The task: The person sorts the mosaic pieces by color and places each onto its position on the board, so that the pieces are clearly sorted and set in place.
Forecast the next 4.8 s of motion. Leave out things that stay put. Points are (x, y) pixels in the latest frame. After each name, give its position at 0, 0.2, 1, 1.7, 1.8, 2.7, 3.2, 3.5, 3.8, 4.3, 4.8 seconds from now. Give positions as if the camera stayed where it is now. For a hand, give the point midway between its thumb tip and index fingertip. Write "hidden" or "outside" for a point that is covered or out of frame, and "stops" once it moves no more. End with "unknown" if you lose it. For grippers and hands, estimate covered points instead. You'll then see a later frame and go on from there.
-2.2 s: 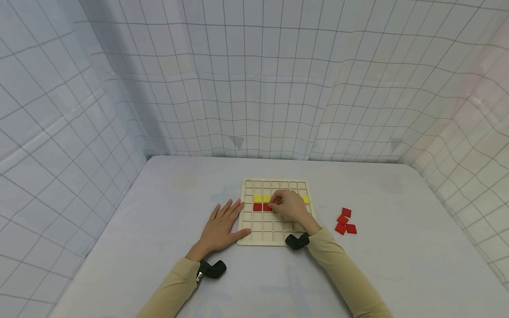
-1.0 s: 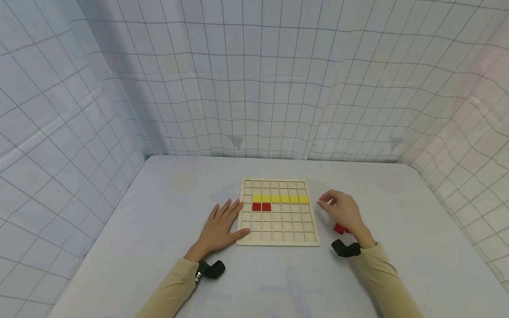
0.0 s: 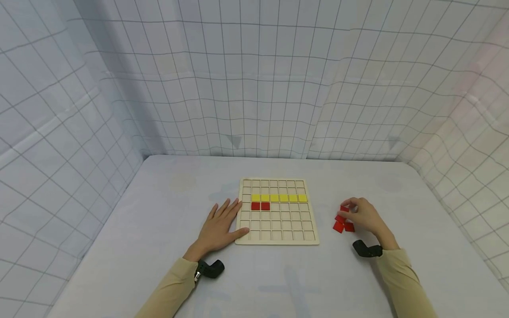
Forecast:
red square mosaic tile: (344, 209) (344, 209) (343, 207) (341, 204) (340, 203) (314, 201) (297, 202) (284, 203) (277, 204) stops
right hand: (332, 210) (332, 211) (333, 209) (330, 205) (330, 204) (306, 204) (288, 204) (278, 206) (272, 206) (268, 206) (267, 205)

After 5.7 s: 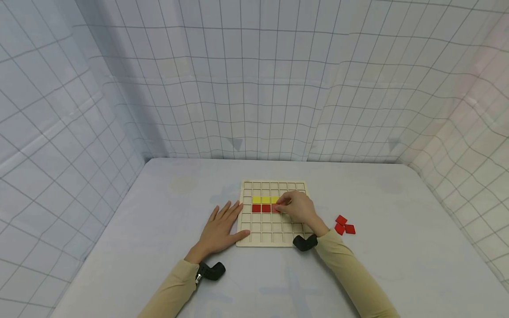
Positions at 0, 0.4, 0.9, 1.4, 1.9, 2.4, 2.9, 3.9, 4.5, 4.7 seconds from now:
red square mosaic tile: (341, 220) (341, 220) (341, 220) (341, 220) (341, 220) (340, 219) (340, 219) (338, 215) (336, 214) (333, 213)
right hand: (268, 207) (269, 208) (275, 210) (300, 211) (324, 215) (330, 219) (331, 219) (330, 217) (326, 214) (324, 213)

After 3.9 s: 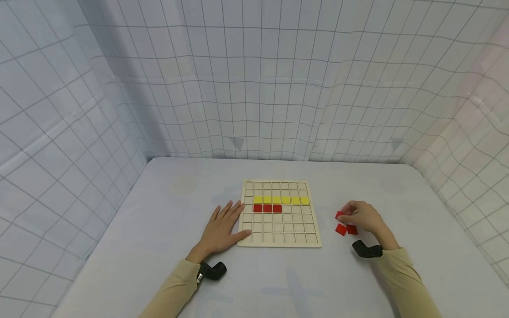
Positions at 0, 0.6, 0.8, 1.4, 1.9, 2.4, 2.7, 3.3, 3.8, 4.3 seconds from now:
red square mosaic tile: (340, 216) (338, 214) (335, 213) (314, 208) (296, 207) (289, 208) stops
right hand: (332, 217) (328, 215) (326, 213) (307, 209) (290, 206) (283, 205) stops

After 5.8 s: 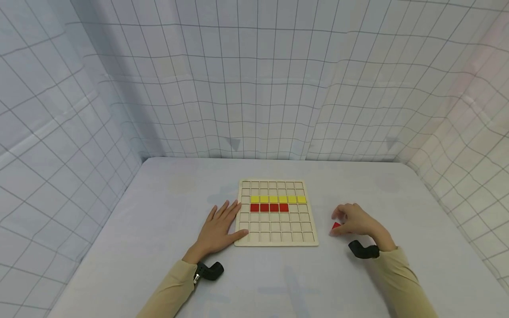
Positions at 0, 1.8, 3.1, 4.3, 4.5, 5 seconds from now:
red square mosaic tile: (336, 227) (331, 216) (309, 207) (295, 207) stops
right hand: (324, 226) (322, 218) (304, 207) (289, 205) stops

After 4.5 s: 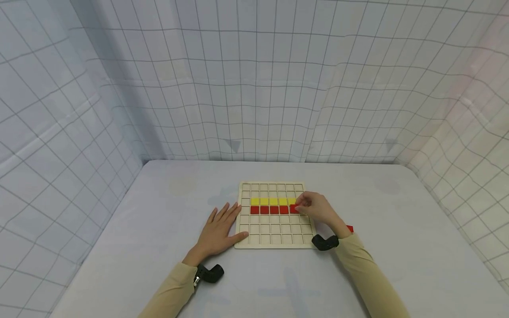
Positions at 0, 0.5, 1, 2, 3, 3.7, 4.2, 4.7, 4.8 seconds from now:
right hand: (289, 207) (288, 208) (287, 208) (288, 210) (314, 211) (331, 222) (336, 230) stops

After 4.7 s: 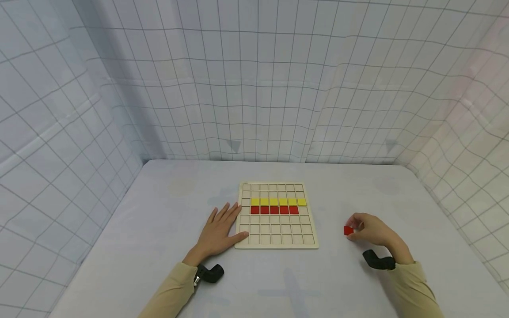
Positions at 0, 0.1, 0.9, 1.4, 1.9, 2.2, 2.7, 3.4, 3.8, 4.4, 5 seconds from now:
red square mosaic tile: (348, 231) (348, 231) (347, 229) (345, 228) (343, 227) (340, 226) (331, 222) (314, 213) (307, 210) stops
right hand: (339, 233) (339, 233) (338, 232) (336, 230) (334, 227) (333, 225) (325, 222) (309, 212) (303, 210) (299, 208) (298, 208)

